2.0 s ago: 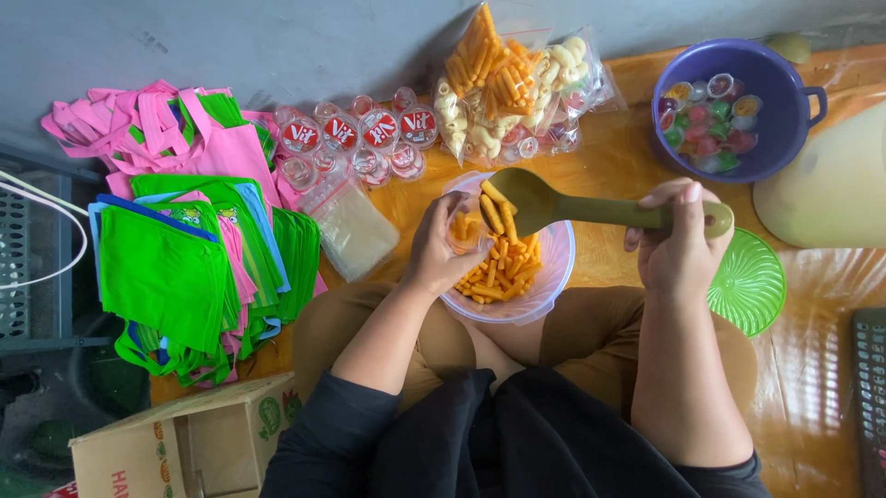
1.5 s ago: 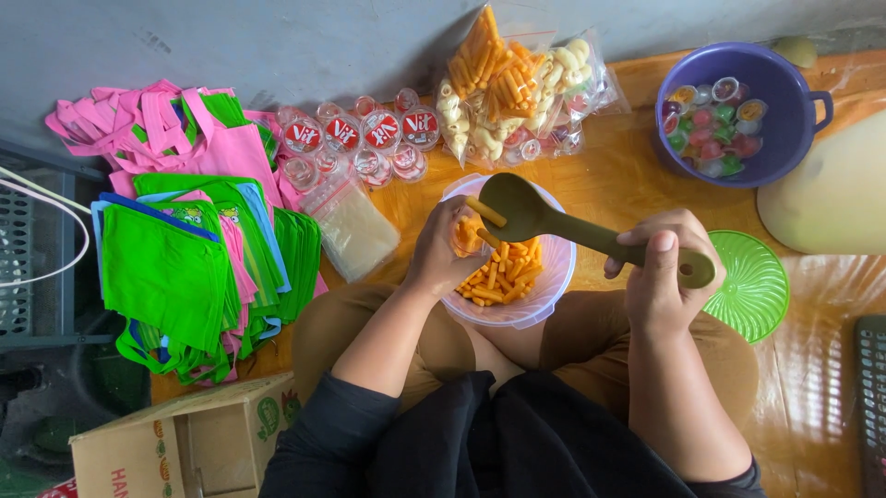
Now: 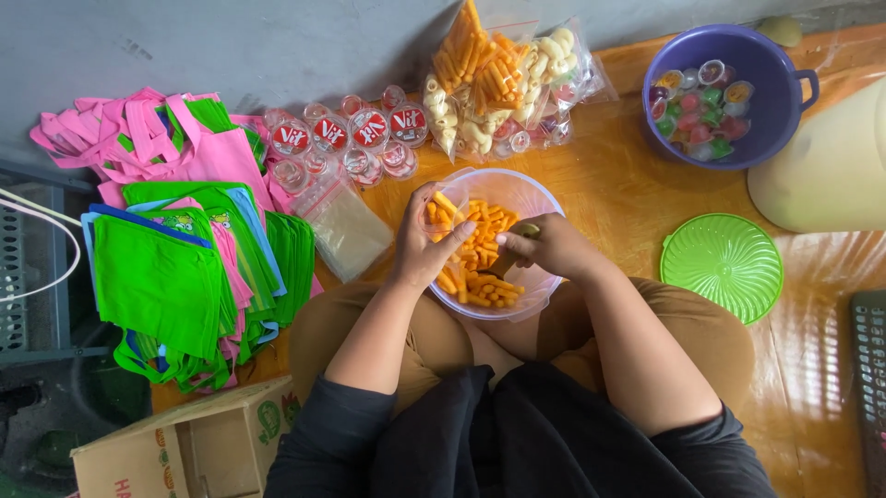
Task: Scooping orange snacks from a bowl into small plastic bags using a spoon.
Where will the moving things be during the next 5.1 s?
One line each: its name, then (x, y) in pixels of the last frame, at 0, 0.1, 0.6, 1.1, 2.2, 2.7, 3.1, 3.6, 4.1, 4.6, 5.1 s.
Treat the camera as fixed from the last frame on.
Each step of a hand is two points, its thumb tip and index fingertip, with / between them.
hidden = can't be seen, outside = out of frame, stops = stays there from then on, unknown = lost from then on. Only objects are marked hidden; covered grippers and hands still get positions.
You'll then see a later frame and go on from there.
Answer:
olive green spoon: (508, 252) (515, 248) (570, 214) (593, 210) (508, 238) (562, 212) (561, 206) (568, 198) (491, 234) (525, 245) (540, 238)
left hand: (473, 227)/(437, 185) (469, 227)/(433, 184) (468, 227)/(432, 185) (484, 241)/(454, 193) (453, 220)/(422, 188) (453, 226)/(424, 189) (455, 227)/(426, 188) (459, 230)/(429, 191) (455, 226)/(428, 188) stops
right hand: (497, 240)/(503, 251) (512, 221)/(516, 237) (632, 144)/(604, 178) (703, 184)/(644, 206) (508, 224)/(509, 230) (612, 158)/(596, 185) (624, 150)/(604, 182) (638, 148)/(614, 179) (482, 239)/(486, 236) (540, 205)/(541, 221) (569, 178)/(565, 203)

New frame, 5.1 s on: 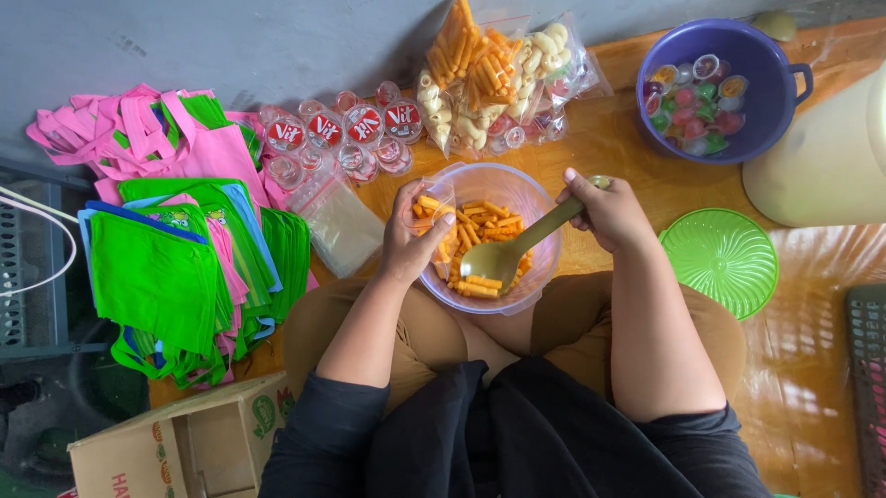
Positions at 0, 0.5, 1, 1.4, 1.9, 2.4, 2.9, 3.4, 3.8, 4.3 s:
olive green spoon: (534, 231) (570, 194) (587, 194) (580, 203) (550, 214) (492, 213) (503, 232) (546, 226) (559, 212) (554, 209)
small clear bag of orange snacks: (433, 216) (439, 218) (454, 220) (456, 219) (448, 220) (435, 215) stops
left hand: (442, 219)/(418, 183) (460, 226)/(432, 187) (475, 240)/(452, 192) (477, 240)/(451, 188) (476, 233)/(456, 197) (458, 204)/(453, 205) (467, 222)/(440, 193) (459, 223)/(434, 189) (457, 224)/(433, 190) (459, 232)/(431, 193)
right hand: (563, 171)/(560, 196) (635, 140)/(619, 170) (676, 149)/(641, 183) (667, 161)/(636, 194) (611, 216)/(589, 232) (489, 234)/(491, 230) (505, 228)/(509, 232) (572, 170)/(567, 197) (607, 152)/(593, 182) (621, 148)/(602, 177)

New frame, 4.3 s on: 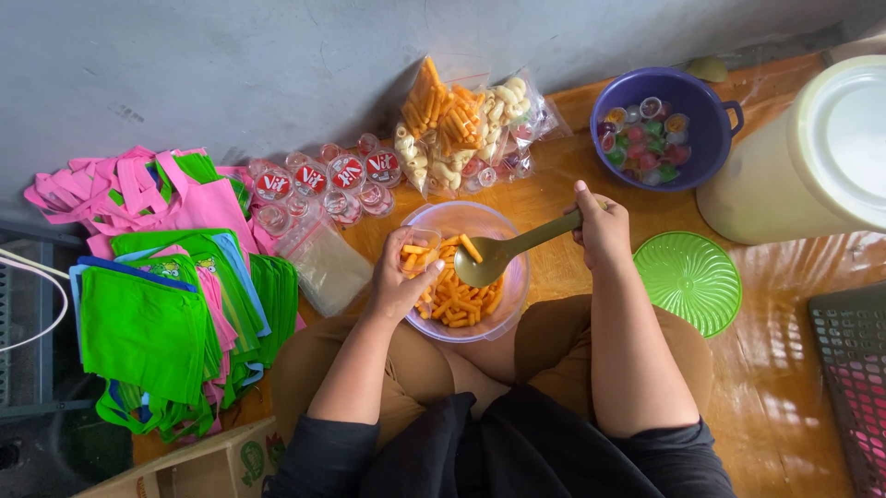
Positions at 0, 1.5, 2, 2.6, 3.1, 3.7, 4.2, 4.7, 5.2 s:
olive green spoon: (526, 241) (486, 231) (473, 261) (523, 240) (527, 229) (522, 220) (497, 240) (490, 272) (517, 252)
small clear bag of orange snacks: (418, 255) (422, 246) (413, 250) (408, 251) (412, 254) (437, 250) (417, 245) stops
left hand: (440, 267)/(413, 233) (442, 253)/(419, 225) (445, 275)/(416, 223) (444, 273)/(414, 236) (444, 277)/(409, 241) (458, 276)/(425, 229) (430, 267)/(407, 226) stops
right hand: (580, 184)/(567, 210) (498, 234)/(502, 234) (473, 251)/(478, 263) (576, 186)/(563, 215) (594, 180)/(575, 210) (617, 226)/(581, 238) (506, 234)/(512, 238) (495, 242)/(500, 256) (559, 195)/(551, 222)

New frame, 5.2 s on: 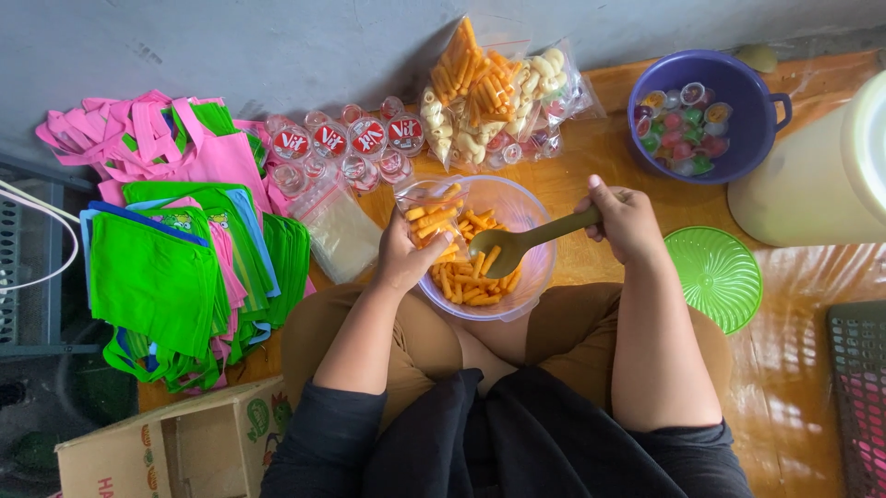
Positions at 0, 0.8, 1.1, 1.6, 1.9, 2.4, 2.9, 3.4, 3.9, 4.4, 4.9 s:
olive green spoon: (540, 234) (583, 179) (547, 198) (511, 232) (506, 250) (542, 228) (496, 250) (521, 254) (589, 198) (549, 210) (493, 222)
small clear bag of orange snacks: (432, 217) (446, 221) (462, 221) (452, 219) (451, 221) (440, 213) (439, 209) (439, 211) (449, 220) (460, 229) (448, 231)
left hand: (454, 239)/(429, 200) (467, 243)/(439, 193) (478, 247)/(449, 195) (460, 227)/(444, 201) (461, 231)/(448, 205) (455, 227)/(440, 199) (465, 226)/(442, 193) (454, 219)/(428, 182) (458, 230)/(437, 184) (473, 238)/(449, 194) (454, 219)/(444, 204)
right hand: (592, 177)/(580, 205) (699, 165)/(664, 189) (637, 221)/(599, 228) (519, 221)/(524, 224) (512, 223)/(513, 239) (594, 175)/(585, 198) (498, 235)/(507, 240) (546, 205)/(544, 226) (691, 156)/(663, 188) (623, 232)/(598, 238) (490, 232)/(499, 235)

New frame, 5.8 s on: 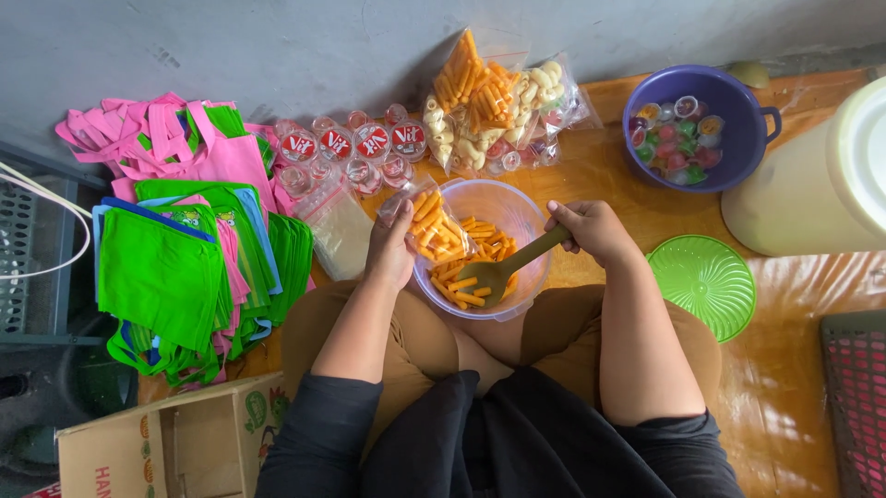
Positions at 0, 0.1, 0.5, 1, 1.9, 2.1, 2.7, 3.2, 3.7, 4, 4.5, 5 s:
olive green spoon: (526, 253) (525, 252) (547, 242) (575, 211) (545, 207) (537, 216) hidden hidden (500, 254) stops
small clear bag of orange snacks: (431, 225) (428, 223) (429, 230) (437, 233) (457, 233) (461, 237) (468, 248) (468, 249) (473, 231) (473, 224) (467, 224) (471, 233)
left hand: (410, 198)/(414, 191) (401, 198)/(409, 191) (409, 202)/(412, 194) (438, 212)/(432, 195) (476, 240)/(461, 214) (471, 231)/(460, 208) (493, 255)/(487, 227) (468, 232)/(459, 231) (473, 231)/(470, 221) (472, 226)/(468, 219) (466, 222)/(462, 213) (455, 221)/(455, 224)
right hand: (550, 205)/(549, 227) (560, 200)/(558, 222) (597, 187)/(591, 212) (657, 166)/(635, 190) (612, 215)/(601, 227) (563, 206)/(565, 217) (475, 262)/(472, 238) (487, 243)/(488, 222) (499, 235)/(500, 228) (498, 230)/(502, 224) (493, 229)/(497, 226) (486, 233)/(489, 229)

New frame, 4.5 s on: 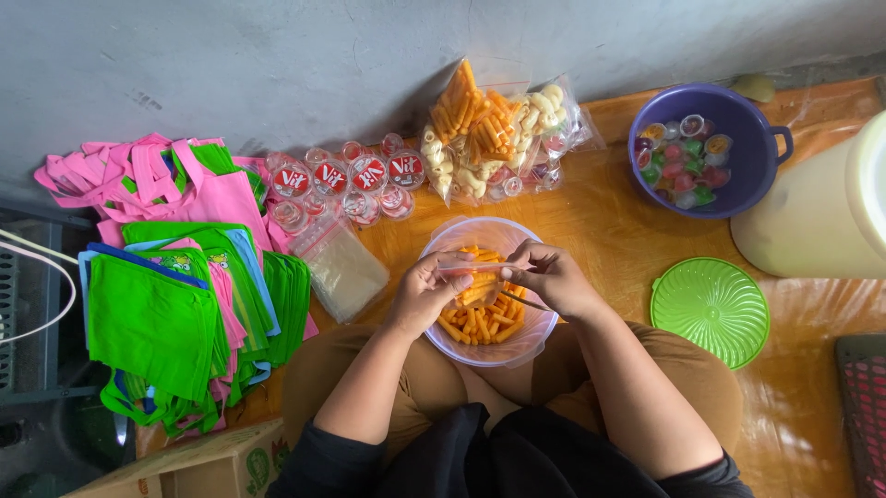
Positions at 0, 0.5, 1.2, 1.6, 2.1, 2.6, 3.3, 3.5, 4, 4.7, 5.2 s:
small clear bag of orange snacks: (473, 279) (477, 288) (484, 299) (472, 294) (501, 272) (577, 144) (595, 221) (579, 205) stops
sealed bag of orange snacks: (491, 129) (491, 129) (491, 129) (491, 129) (491, 129) (491, 129) (491, 129) (491, 129) (495, 109) (526, 110) (526, 110)
empty clear zip bag: hidden hidden hidden hidden hidden hidden hidden hidden (336, 253) (407, 255) (469, 280)
left hand: (471, 274)/(467, 262) (460, 271)/(460, 274) (477, 285)/(477, 289) (441, 266)/(443, 271) (402, 246)/(410, 230) (332, 223)/(325, 219) (355, 276)/(355, 273) (353, 275)/(354, 274) (354, 276)/(354, 277) (371, 266)/(380, 243) (441, 279)/(434, 288)
right hand: (499, 274)/(503, 271) (492, 280)/(495, 275) (482, 285)/(485, 283) (497, 279)/(504, 278) (547, 246)/(539, 265) (547, 242)/(542, 223) (607, 212)/(642, 216) (586, 205)/(584, 218) (494, 162)/(500, 136) (548, 286)/(543, 240) (500, 274)/(506, 290)

